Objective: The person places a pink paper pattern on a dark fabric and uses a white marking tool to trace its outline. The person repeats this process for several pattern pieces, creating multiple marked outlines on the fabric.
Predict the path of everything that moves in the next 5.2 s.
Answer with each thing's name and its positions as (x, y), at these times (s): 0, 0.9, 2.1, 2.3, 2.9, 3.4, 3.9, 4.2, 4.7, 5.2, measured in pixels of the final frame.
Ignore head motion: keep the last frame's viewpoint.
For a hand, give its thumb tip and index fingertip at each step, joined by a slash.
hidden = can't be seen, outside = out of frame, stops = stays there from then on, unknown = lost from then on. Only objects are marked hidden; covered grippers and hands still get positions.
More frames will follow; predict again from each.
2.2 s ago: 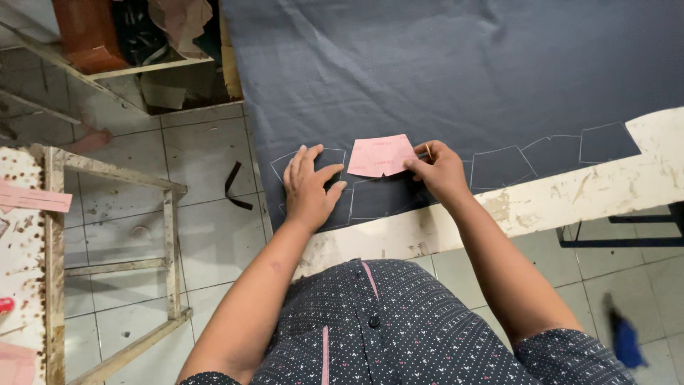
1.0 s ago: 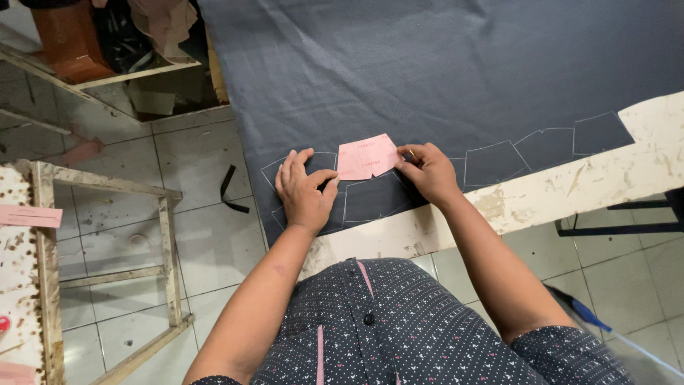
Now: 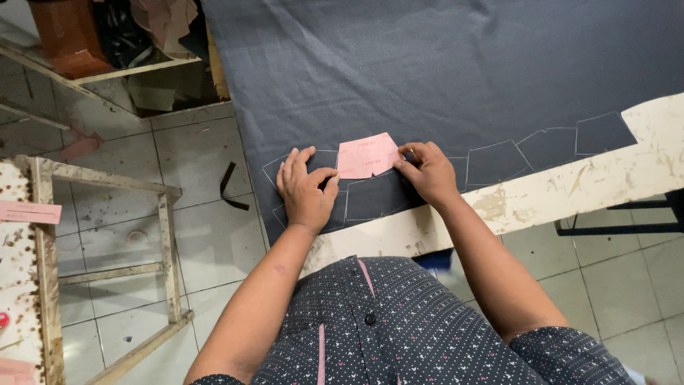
thin gold marking pen: (410, 155) (409, 155) (412, 154) (411, 155) (428, 155) (423, 153) (422, 150) (361, 143) (342, 162) (348, 134)
left hand: (337, 179)/(334, 176) (337, 178)/(334, 178) (339, 177)/(337, 171) (339, 179)/(342, 169) (336, 179)/(351, 173) (342, 178)/(351, 170) (382, 203)/(374, 170) (384, 208)/(379, 171) (381, 202)/(378, 183) (384, 211)/(378, 177)
right hand: (396, 162)/(401, 151) (394, 162)/(400, 151) (396, 162)/(401, 151) (395, 161)/(401, 150) (412, 158)/(413, 152) (403, 160)/(413, 158) (403, 152)/(413, 146) (360, 141)/(360, 139) (337, 159)/(341, 156) (342, 133)/(346, 130)

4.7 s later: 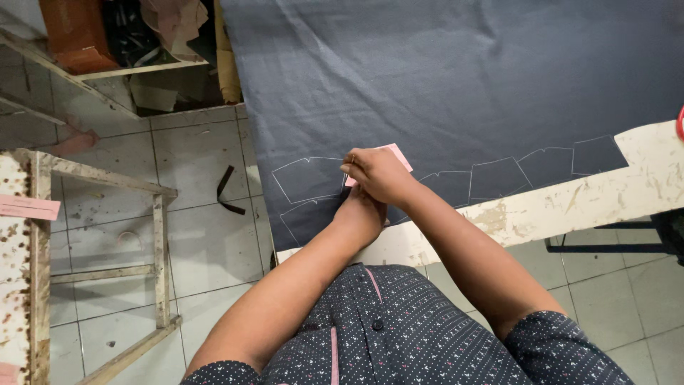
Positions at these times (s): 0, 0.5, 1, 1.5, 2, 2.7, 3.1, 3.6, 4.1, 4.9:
pink paper pattern piece: (376, 166) (371, 167) (371, 167) (375, 165) (376, 164) (378, 167) (379, 166) (380, 166) (382, 164) (359, 171)
thin gold marking pen: (347, 170) (355, 144) (367, 142) (396, 136) (413, 157) (399, 177) (385, 180) (385, 184) (363, 187) (384, 145)
left hand: (381, 212)/(379, 193) (386, 221)/(381, 186) (385, 222)/(382, 185) (383, 224)/(383, 182) (383, 204)/(383, 183) (380, 157)/(376, 157) (381, 156)/(377, 157) (380, 154)/(377, 158) (376, 151)/(378, 162) (359, 214)/(357, 178)
right hand: (343, 167)/(346, 165) (349, 142)/(353, 140) (364, 142)/(365, 138) (393, 131)/(396, 130) (415, 153)/(417, 154) (396, 181)/(398, 177) (386, 183)/(388, 178) (387, 186)/(388, 182) (364, 192)/(363, 185) (375, 168)/(383, 144)

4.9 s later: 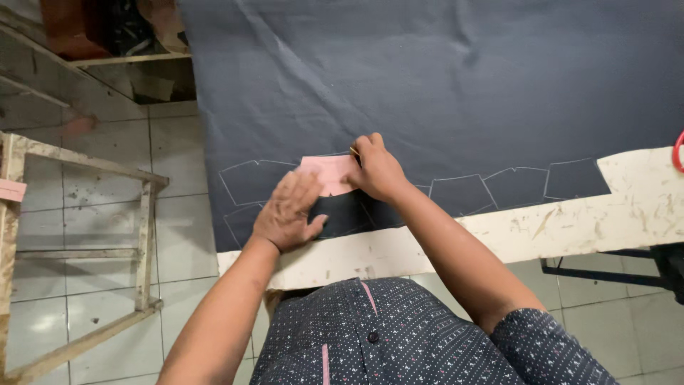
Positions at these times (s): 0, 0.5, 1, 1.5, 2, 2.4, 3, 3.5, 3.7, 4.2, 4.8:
pink paper pattern piece: (328, 175) (399, 151) (396, 155) (384, 161) stops
thin gold marking pen: (355, 151) (440, 159) (444, 150) (432, 152) (432, 154) (432, 154) (429, 155) (429, 155) (430, 155) (429, 153) (390, 146)
left hand: (324, 220)/(322, 183) (323, 216)/(315, 175) (358, 180)/(346, 151) (354, 165)/(347, 153) (355, 168)/(347, 159) (355, 169)/(348, 159) (355, 170)/(344, 161) (354, 168)/(347, 162) (356, 169)/(347, 163) (402, 189)/(402, 183) (420, 213)/(403, 178)
right hand: (344, 174)/(355, 150) (426, 164)/(429, 160) (427, 165)/(437, 142) (413, 169)/(421, 145) (412, 172)/(421, 148) (412, 172)/(420, 147) (413, 174)/(420, 149) (412, 172)/(421, 148) (413, 173)/(421, 149) (413, 171)/(421, 146) (390, 150)/(387, 147)

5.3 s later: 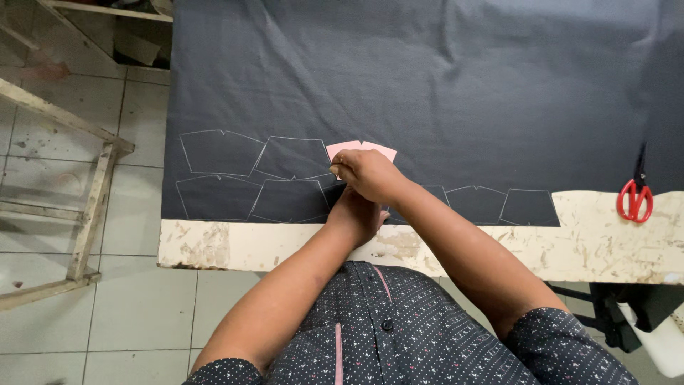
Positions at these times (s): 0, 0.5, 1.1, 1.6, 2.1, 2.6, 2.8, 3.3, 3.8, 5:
pink paper pattern piece: (360, 160) (358, 162) (358, 162) (357, 161) (357, 161) (359, 163) (358, 163) (357, 161) (352, 162) (409, 164)
thin gold marking pen: (338, 170) (331, 138) (367, 136) (376, 137) (402, 146) (392, 176) (391, 182) (348, 183) (389, 157) (453, 161)
left hand: (387, 216)/(375, 188) (389, 218)/(382, 171) (387, 218)/(379, 177) (385, 217)/(375, 174) (379, 186)/(377, 174) (366, 139)/(371, 165) (365, 134)/(373, 164) (359, 133)/(372, 163) (363, 202)/(368, 182) (376, 181)/(374, 174)
right hand: (333, 168)/(336, 168) (327, 141)/(328, 140) (363, 138)/(365, 135) (370, 139)/(371, 136) (397, 147)/(399, 144) (391, 175)/(391, 172) (389, 184)/(389, 180) (348, 187)/(345, 181) (376, 175)/(390, 152) (439, 169)/(443, 160)

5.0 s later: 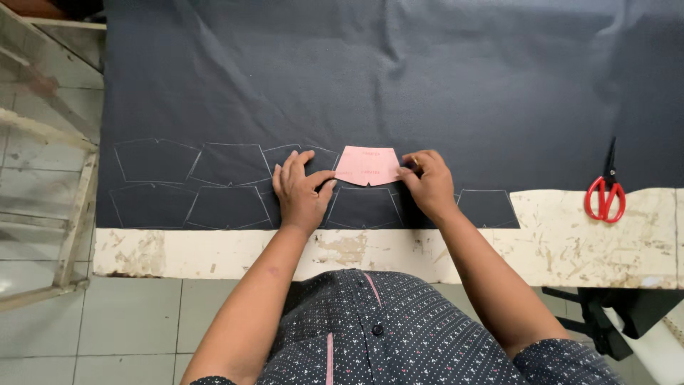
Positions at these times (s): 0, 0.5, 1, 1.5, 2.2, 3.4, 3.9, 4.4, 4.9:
thin gold marking pen: (415, 161) (407, 172) (403, 174) (403, 173) (404, 174) (346, 162) (339, 153) (353, 139) (400, 141)
left hand: (334, 184)/(333, 177) (331, 183)/(327, 183) (331, 182)/(326, 184) (332, 183)/(327, 186) (332, 182)/(327, 184) (385, 215)/(371, 180) (387, 215)/(373, 178) (385, 216)/(373, 179) (379, 192)/(374, 170)
right hand: (400, 170)/(405, 161) (399, 181)/(395, 167) (396, 178)/(394, 166) (396, 178)/(393, 166) (396, 178)/(394, 166) (345, 158)/(347, 158) (333, 156)/(338, 154) (351, 139)/(353, 135) (394, 142)/(396, 140)

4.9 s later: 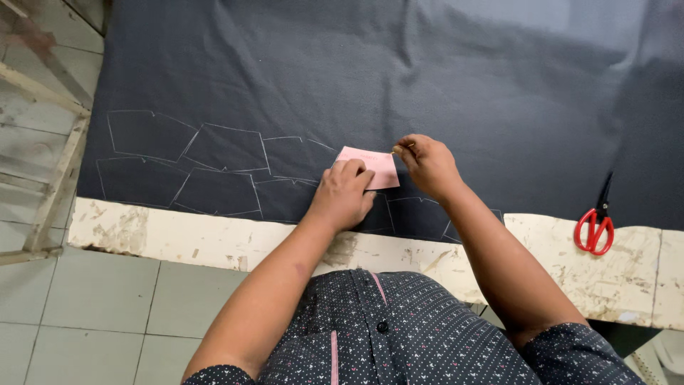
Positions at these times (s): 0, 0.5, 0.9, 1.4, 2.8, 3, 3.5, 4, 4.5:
pink paper pattern piece: (366, 168) (366, 170) (366, 170) (366, 171) (366, 171) (367, 171) (438, 172) (419, 171) (409, 172)
thin gold marking pen: (402, 148) (407, 182) (402, 186) (369, 184) (394, 157) (397, 161) (469, 192) (462, 176) (451, 174)
left hand: (375, 196)/(373, 173) (375, 163)/(364, 175) (375, 152)/(363, 176) (374, 149)/(360, 180) (360, 184)/(358, 178) (350, 192)/(353, 180) (344, 185)/(344, 165) (385, 187)/(384, 154) (368, 173)/(376, 158)
right hand: (396, 148)/(398, 146) (407, 182)/(410, 178) (400, 188)/(402, 185) (369, 186)/(371, 184) (384, 176)/(390, 154) (381, 188)/(397, 158) (458, 193)/(463, 188) (444, 187)/(456, 169) (435, 185)/(445, 168)

